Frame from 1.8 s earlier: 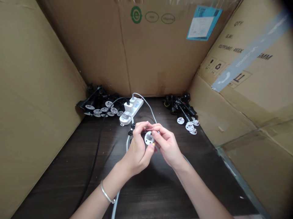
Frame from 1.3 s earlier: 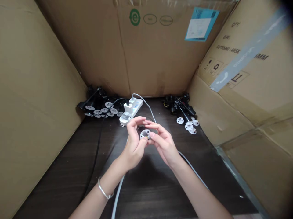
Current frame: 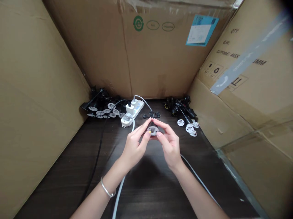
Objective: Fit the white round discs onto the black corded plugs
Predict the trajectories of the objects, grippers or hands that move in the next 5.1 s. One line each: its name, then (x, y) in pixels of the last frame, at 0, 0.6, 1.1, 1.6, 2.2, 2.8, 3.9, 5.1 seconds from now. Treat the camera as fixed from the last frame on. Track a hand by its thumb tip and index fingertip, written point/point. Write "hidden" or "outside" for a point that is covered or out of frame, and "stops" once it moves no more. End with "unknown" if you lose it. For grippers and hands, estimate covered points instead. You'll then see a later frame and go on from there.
black corded plug: (152, 121) (150, 120) (103, 90) (103, 96) (106, 100) stops
white round disc: (153, 131) (151, 133) (101, 99) (102, 103) (103, 107) stops
black corded plug: hidden hidden hidden hidden (193, 112) (201, 95) (164, 121) (160, 124)
white round disc: hidden hidden hidden hidden hidden (185, 108) (151, 124) (154, 126)
left hand: (149, 133)/(152, 119) (148, 134)/(152, 123) (99, 96)/(100, 92) (101, 104)/(103, 100) (102, 102)/(101, 94) (153, 130)/(159, 128) (152, 126)/(150, 120) (158, 132)/(156, 122)
right hand: (158, 132)/(155, 122) (156, 133)/(152, 125) (161, 131)/(157, 123) (166, 127)/(162, 120) (198, 114)/(196, 108) (193, 101)/(191, 104) (169, 119)/(167, 120) (164, 122)/(161, 123)

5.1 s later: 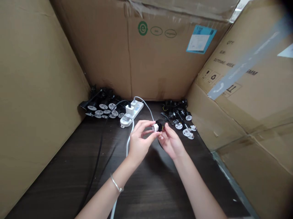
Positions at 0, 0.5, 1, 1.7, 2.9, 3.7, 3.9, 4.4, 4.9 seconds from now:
black corded plug: (161, 125) (159, 125) (159, 127) (154, 127) (155, 128) (155, 128) (155, 128) (154, 128) (154, 122)
white round disc: (155, 128) (153, 129) (155, 128) (157, 133) (158, 133) (157, 131) (157, 132) (157, 131) (153, 129)
left hand: (159, 133)/(157, 123) (157, 134)/(151, 121) (155, 132)/(155, 130) (160, 133)/(159, 126) (157, 132)/(159, 124) (156, 128)/(160, 124) (156, 128)/(160, 124) (156, 129)/(159, 125) (154, 128)/(155, 119)
right hand: (164, 124)/(162, 125) (161, 126)/(158, 127) (162, 125)/(159, 127) (161, 125)/(156, 136) (160, 129)/(157, 124) (160, 128)/(154, 122) (160, 128)/(156, 119) (160, 128)/(154, 124) (161, 130)/(158, 123)

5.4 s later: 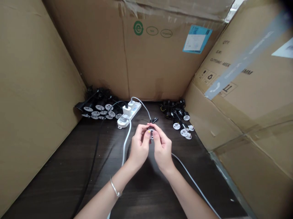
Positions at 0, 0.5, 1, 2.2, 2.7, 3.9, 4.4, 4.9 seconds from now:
black corded plug: (152, 126) (153, 123) (150, 127) (70, 84) (83, 95) (88, 95) stops
white round disc: (152, 134) (154, 128) (152, 133) (67, 93) (84, 102) stops
black corded plug: hidden hidden hidden hidden hidden (167, 105) (179, 91) (151, 125)
left hand: (150, 131)/(151, 129) (151, 130)/(151, 122) (150, 131)/(153, 125) (67, 90)/(61, 87) (84, 99)/(83, 96) (141, 126)/(143, 119) (141, 126)/(143, 120) (147, 123)/(151, 118)
right hand: (155, 132)/(150, 124) (160, 128)/(155, 122) (157, 130)/(153, 122) (166, 131)/(164, 117) (166, 129)/(164, 119) (160, 105)/(161, 104) (183, 82)/(182, 83) (154, 124)/(148, 120)

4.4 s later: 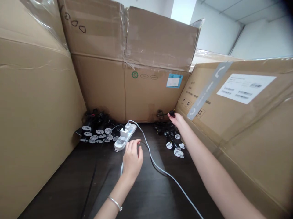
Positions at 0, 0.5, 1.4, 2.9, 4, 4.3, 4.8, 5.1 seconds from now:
black corded plug: (168, 114) (148, 145) (150, 146) (147, 144) stops
white round disc: (178, 152) (178, 152) hidden (154, 149) stops
left hand: (139, 147)/(141, 142) (145, 144)/(148, 139) (148, 146)/(148, 142) (150, 148)/(148, 142) (152, 152)/(148, 141) (151, 150)/(148, 141) stops
right hand: (171, 108)/(170, 108) (150, 145)/(145, 141) (171, 146)/(172, 148) (156, 150)/(158, 152) stops

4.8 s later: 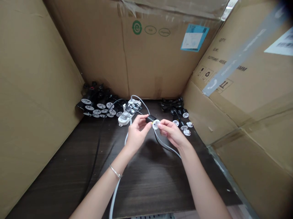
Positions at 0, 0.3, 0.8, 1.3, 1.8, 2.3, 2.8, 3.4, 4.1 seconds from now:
black corded plug: (151, 119) (151, 119) (151, 119) (151, 119) (150, 119) (152, 121) (152, 126) stops
left hand: (152, 123)/(149, 117) (152, 124)/(149, 118) (152, 124)/(149, 118) (152, 125)/(149, 118) (151, 123)/(148, 117) (157, 128)/(152, 119) (155, 126)/(154, 121) (157, 129)/(153, 124) (155, 127)/(153, 123)
right hand: (158, 125)/(160, 128) (159, 124)/(162, 128) (159, 124)/(162, 128) (159, 125)/(162, 128) (159, 125)/(161, 128) (157, 125)/(162, 127) (155, 126)/(157, 124) (156, 125)/(152, 120) (158, 123)/(152, 117)

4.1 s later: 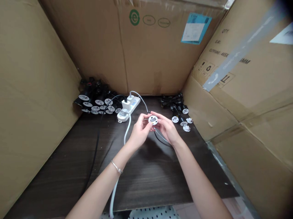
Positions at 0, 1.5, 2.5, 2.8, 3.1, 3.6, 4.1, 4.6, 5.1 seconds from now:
left hand: (154, 123)/(152, 119) (151, 120)/(152, 121) (154, 124)/(153, 116) (153, 123)/(151, 119) (153, 123)/(152, 117) (145, 117)/(149, 116) (153, 122)/(153, 111) (152, 124)/(153, 114) (150, 121)/(147, 111)

